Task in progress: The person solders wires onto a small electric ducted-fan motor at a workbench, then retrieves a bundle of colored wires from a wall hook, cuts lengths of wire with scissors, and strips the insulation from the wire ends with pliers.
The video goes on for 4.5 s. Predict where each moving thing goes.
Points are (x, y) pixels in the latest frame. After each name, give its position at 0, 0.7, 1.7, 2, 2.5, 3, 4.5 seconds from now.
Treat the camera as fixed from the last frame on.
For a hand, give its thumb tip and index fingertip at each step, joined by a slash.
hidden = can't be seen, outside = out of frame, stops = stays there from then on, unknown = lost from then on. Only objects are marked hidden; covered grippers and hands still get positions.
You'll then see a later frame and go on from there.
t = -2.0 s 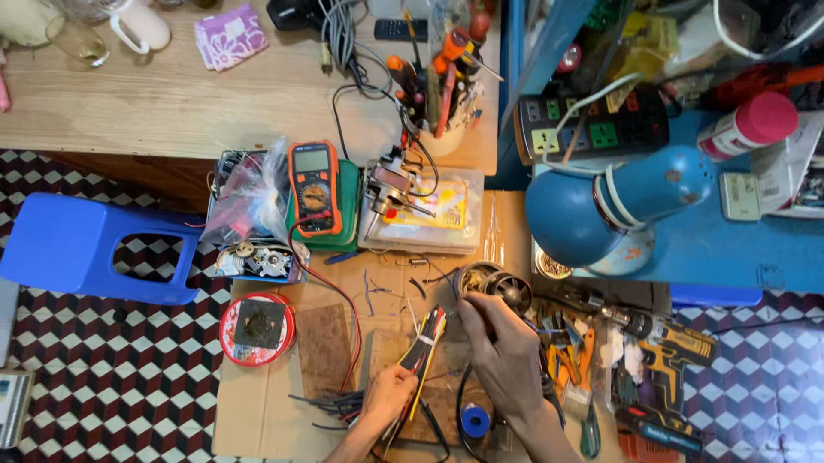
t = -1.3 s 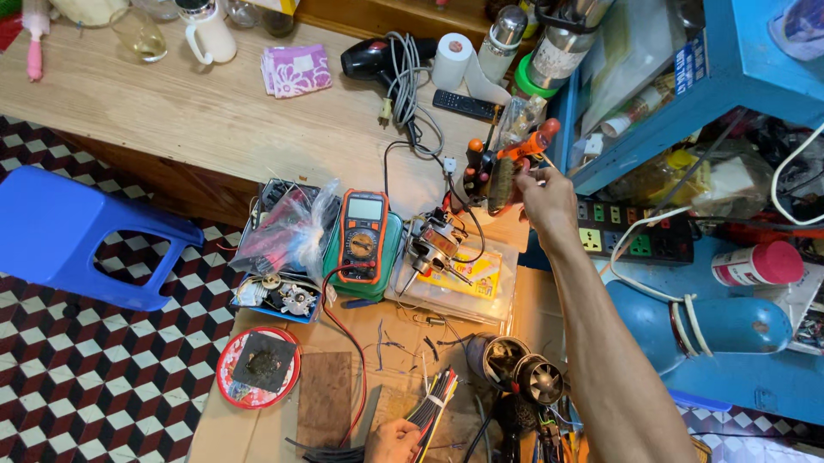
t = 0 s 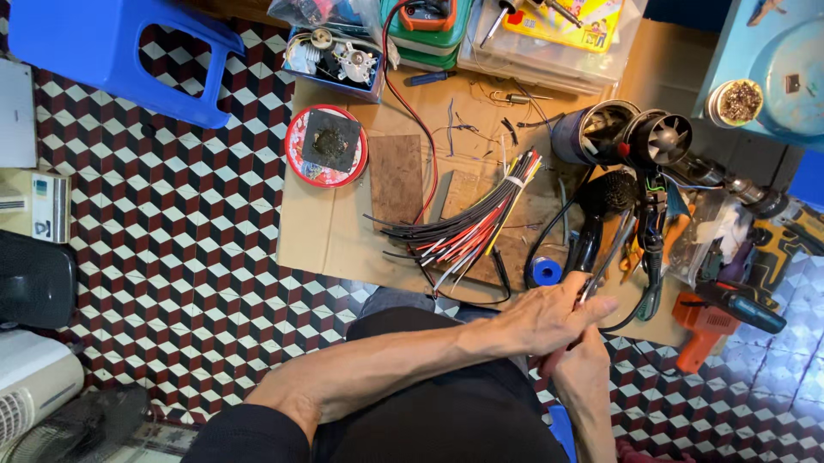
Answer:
red-handled scissors: (586, 296) (550, 314) (532, 293) (511, 295) (493, 290) (491, 291) (482, 308)
left hand: (598, 307)/(582, 292) (459, 297)/(456, 283) (379, 208)/(369, 207) (388, 207)/(390, 202) (393, 194)/(404, 194) (392, 236)/(399, 218) (387, 249)/(384, 243)
right hand: (551, 331)/(553, 320) (521, 329)/(538, 309) (510, 308)/(512, 310) (490, 312)/(498, 316) (473, 309)/(481, 308) (471, 312)/(482, 312) (482, 321)/(468, 328)

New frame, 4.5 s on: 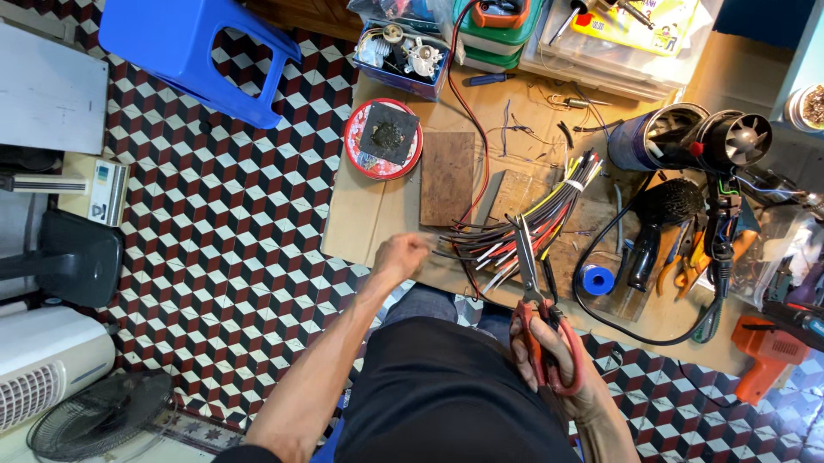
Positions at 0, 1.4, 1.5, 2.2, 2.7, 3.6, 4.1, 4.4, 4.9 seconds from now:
bundle of colored wire sleeves: (534, 224) (529, 186) (528, 187) (561, 175) (503, 177) (489, 208) stops
red-handled scissors: (534, 306) (582, 309) (589, 281) (642, 321) (636, 315) (626, 323) (615, 310) stops
left hand: (430, 247)/(427, 242) (505, 195)/(500, 183) (464, 200)/(447, 175) (581, 185)/(564, 155) (475, 180)/(490, 171) (562, 193)/(552, 188) (557, 193)/(549, 193) stops
right hand: (535, 319)/(517, 327) (569, 333)/(561, 338) (574, 302)/(569, 324) (615, 327)/(611, 332) (612, 319)/(603, 345) (600, 330)/(593, 346) (589, 318)/(589, 336) (592, 319)/(592, 338) (587, 322)/(585, 336)

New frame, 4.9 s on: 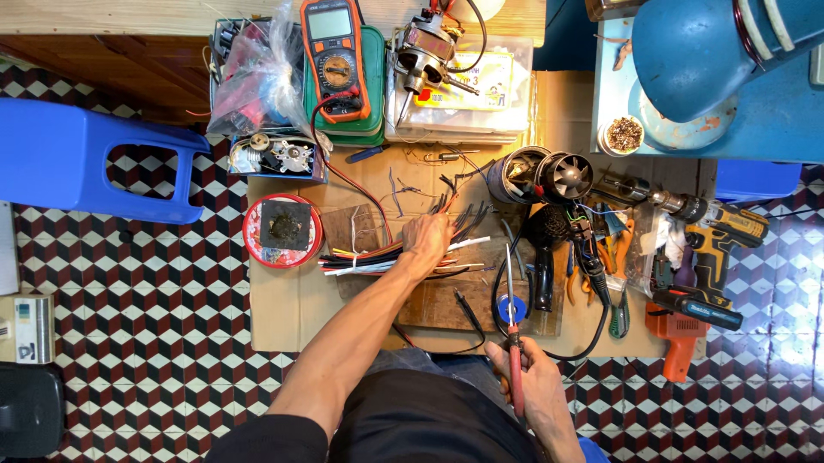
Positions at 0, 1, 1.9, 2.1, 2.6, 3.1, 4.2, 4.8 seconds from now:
red-handled scissors: (512, 332) (504, 323) (510, 332) (508, 331) (508, 329) (497, 319) (486, 313) (483, 316)
left hand: (455, 228)/(443, 231) (455, 265)/(450, 257) (433, 231)/(429, 225) (444, 224)/(434, 233) (453, 235)/(447, 236) (442, 238)/(442, 224) (455, 257)/(456, 249) (454, 263)/(455, 253)
right hand: (490, 346)/(497, 356) (486, 343)/(514, 335) (489, 352)/(513, 351) (489, 353)/(515, 349) (489, 352)/(515, 351) (477, 346)/(508, 342) (470, 335)/(499, 328) (468, 336)/(495, 346)

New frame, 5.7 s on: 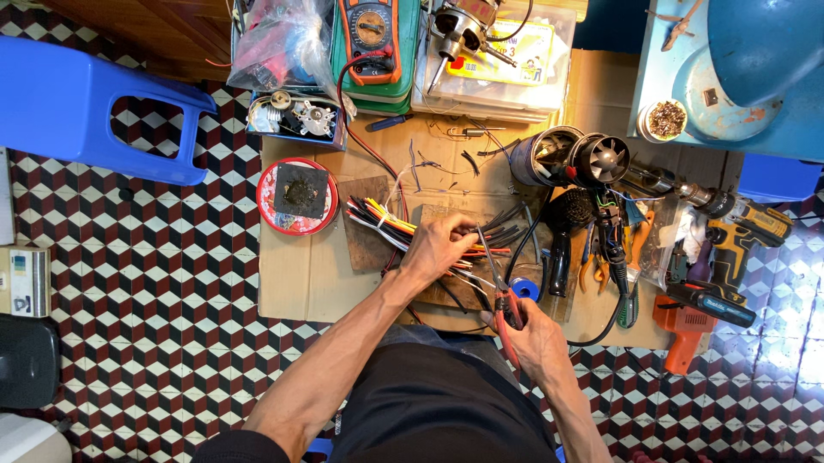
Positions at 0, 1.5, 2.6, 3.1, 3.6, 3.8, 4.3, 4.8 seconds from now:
bundle of colored wire sleeves: (418, 240) (428, 234) (449, 236) stops
red-handled scissors: (502, 295) (603, 300) (631, 294) stops
short black piece of wire sleeve: hidden hidden (658, 260) (638, 227) (601, 204) (601, 204) (610, 211) (622, 210)
left hand: (476, 236)/(472, 220) (385, 199)/(386, 201) (597, 251)/(574, 231) (596, 225)/(587, 220) (596, 216)/(587, 212) (597, 214)/(589, 208) (602, 216)/(595, 212) (604, 218)/(599, 212)
right hand: (487, 316)/(508, 317) (586, 306)/(609, 295) (681, 250)/(668, 248) (663, 222)/(650, 210) (634, 195)/(625, 185) (632, 196)/(622, 186) (635, 196)/(626, 192) (635, 215)/(624, 202)

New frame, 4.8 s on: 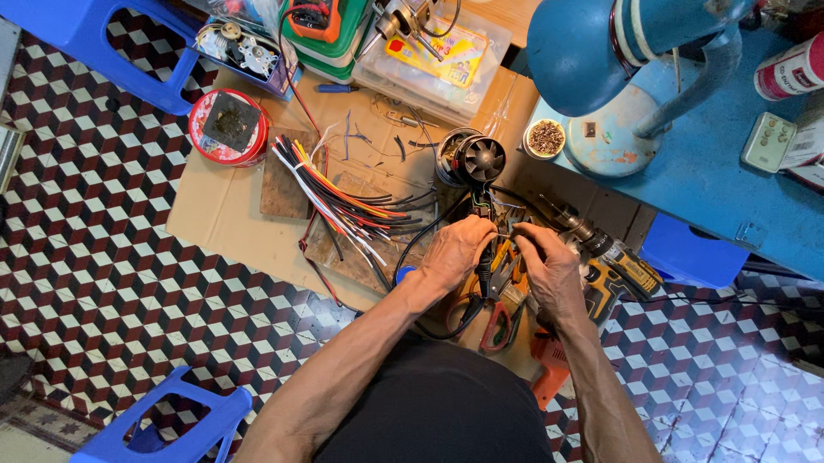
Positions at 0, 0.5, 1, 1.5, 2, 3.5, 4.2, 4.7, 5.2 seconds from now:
short black piece of wire sleeve: (511, 233) (508, 236) (508, 245) (510, 241) (509, 243) (526, 248) (513, 232) stops
right hand: (519, 240)/(516, 227) (514, 241)/(514, 238) (516, 245)/(510, 253) (514, 253)/(516, 236) (517, 247)/(512, 253) (535, 244)/(536, 239) (530, 227)/(525, 224) stops

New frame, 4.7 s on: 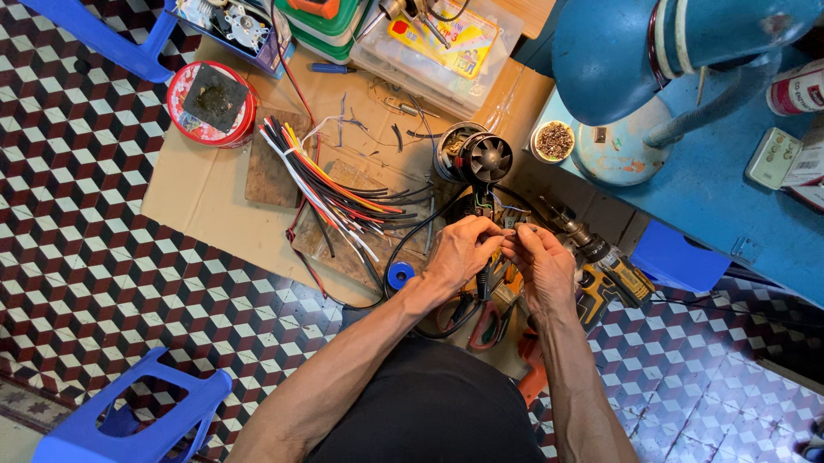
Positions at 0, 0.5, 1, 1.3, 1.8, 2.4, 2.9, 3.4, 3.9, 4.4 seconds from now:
left hand: (500, 237)/(499, 233) (499, 237)/(497, 234) (502, 235)/(499, 232) (501, 236)/(499, 233) (496, 241)/(497, 219) (495, 242)/(492, 237) (482, 239)/(476, 232) (494, 242)/(486, 228) (492, 240)/(493, 234) (497, 241)/(494, 233)
right hand: (525, 229)/(518, 226) (528, 228)/(520, 228) (527, 226)/(521, 226) (523, 227)/(517, 227) (505, 232)/(500, 231) (507, 251)/(509, 237) (476, 269)/(499, 251) (479, 267)/(497, 253) (500, 255)/(506, 241) (528, 234)/(523, 234)

